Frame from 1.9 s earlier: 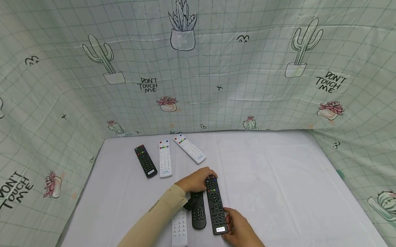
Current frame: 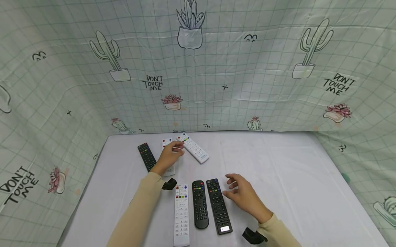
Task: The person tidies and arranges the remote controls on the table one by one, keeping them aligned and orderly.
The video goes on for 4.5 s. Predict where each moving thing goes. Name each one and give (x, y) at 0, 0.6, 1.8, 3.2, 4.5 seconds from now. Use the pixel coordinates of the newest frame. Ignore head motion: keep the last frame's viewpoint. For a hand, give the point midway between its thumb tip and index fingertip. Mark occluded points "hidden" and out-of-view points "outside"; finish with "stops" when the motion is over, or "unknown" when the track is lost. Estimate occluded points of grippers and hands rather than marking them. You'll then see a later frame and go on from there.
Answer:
white remote control: (194, 148) (194, 148) (194, 148) (205, 156) (222, 181)
left hand: (185, 147) (182, 139) (184, 137) (189, 148) (202, 170)
right hand: (226, 184) (217, 168) (206, 158) (224, 164) (243, 191)

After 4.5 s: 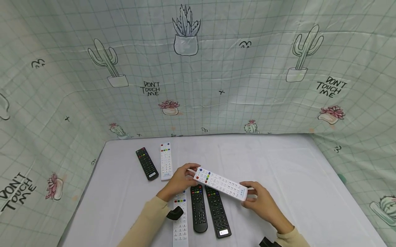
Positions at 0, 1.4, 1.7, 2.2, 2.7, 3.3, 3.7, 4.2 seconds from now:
white remote control: (220, 184) (236, 202) (236, 203) (237, 205) (237, 207) (238, 207) (233, 192) (233, 192)
left hand: (200, 173) (225, 177) (228, 178) (230, 181) (231, 182) (231, 183) (226, 178) (204, 168)
right hand: (241, 193) (247, 216) (246, 219) (245, 221) (244, 222) (245, 223) (247, 212) (238, 197)

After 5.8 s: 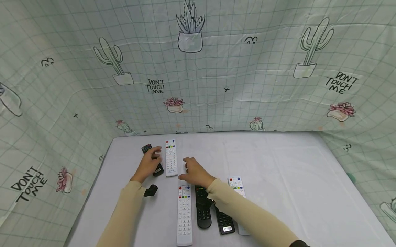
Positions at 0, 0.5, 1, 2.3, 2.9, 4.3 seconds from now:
white remote control: (171, 158) (171, 158) (171, 156) (175, 155) (177, 155) (215, 173)
left hand: (163, 152) (165, 148) (166, 145) (168, 145) (169, 145) (197, 162)
right hand: (183, 167) (177, 170) (175, 169) (181, 165) (188, 165) (233, 182)

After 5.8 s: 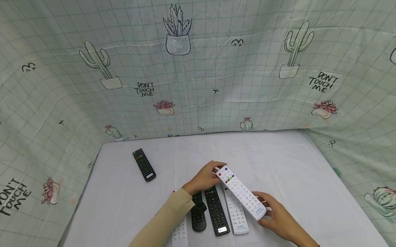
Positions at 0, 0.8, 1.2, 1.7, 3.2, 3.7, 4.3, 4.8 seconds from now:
white remote control: (241, 193) (253, 197) stops
left hand: (226, 170) (240, 172) (244, 174) (246, 175) (236, 171) (209, 162) (178, 161) (152, 159)
right hand: (255, 205) (261, 211) (262, 214) (260, 215) (261, 210) (247, 197) (226, 189) (208, 186)

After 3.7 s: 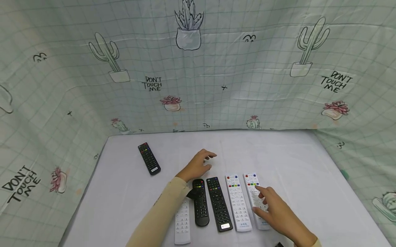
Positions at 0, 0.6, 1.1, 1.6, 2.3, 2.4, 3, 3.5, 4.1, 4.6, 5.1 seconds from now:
black remote control with red button: (149, 158) (149, 158) (149, 158) (149, 158) (149, 158) (149, 158) (149, 158) (149, 158) (151, 161) (157, 162) (175, 164)
left hand: (215, 160) (183, 158) (157, 156) (140, 158) (137, 154) (137, 154) (140, 150) (143, 149) (142, 152) (146, 156) (159, 160)
right hand: (253, 196) (232, 187) (214, 184) (191, 181) (169, 171) (167, 170) (161, 169) (158, 169) (163, 169) (174, 166) (193, 167)

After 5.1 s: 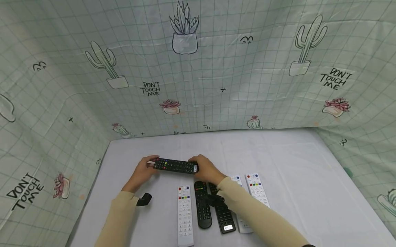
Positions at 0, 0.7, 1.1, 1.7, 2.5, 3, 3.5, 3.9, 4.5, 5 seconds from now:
black remote control with red button: (176, 166) (199, 169) (213, 173) (229, 177) (252, 181) (264, 186) (272, 192) (277, 195) (281, 197) (280, 198)
left hand: (161, 162) (181, 165) (193, 168) (209, 169) (231, 166) (245, 167) (257, 169) (265, 170) (270, 171) (271, 174)
right hand: (194, 168) (220, 170) (234, 175) (249, 180) (272, 190) (280, 197) (286, 206) (289, 210) stops

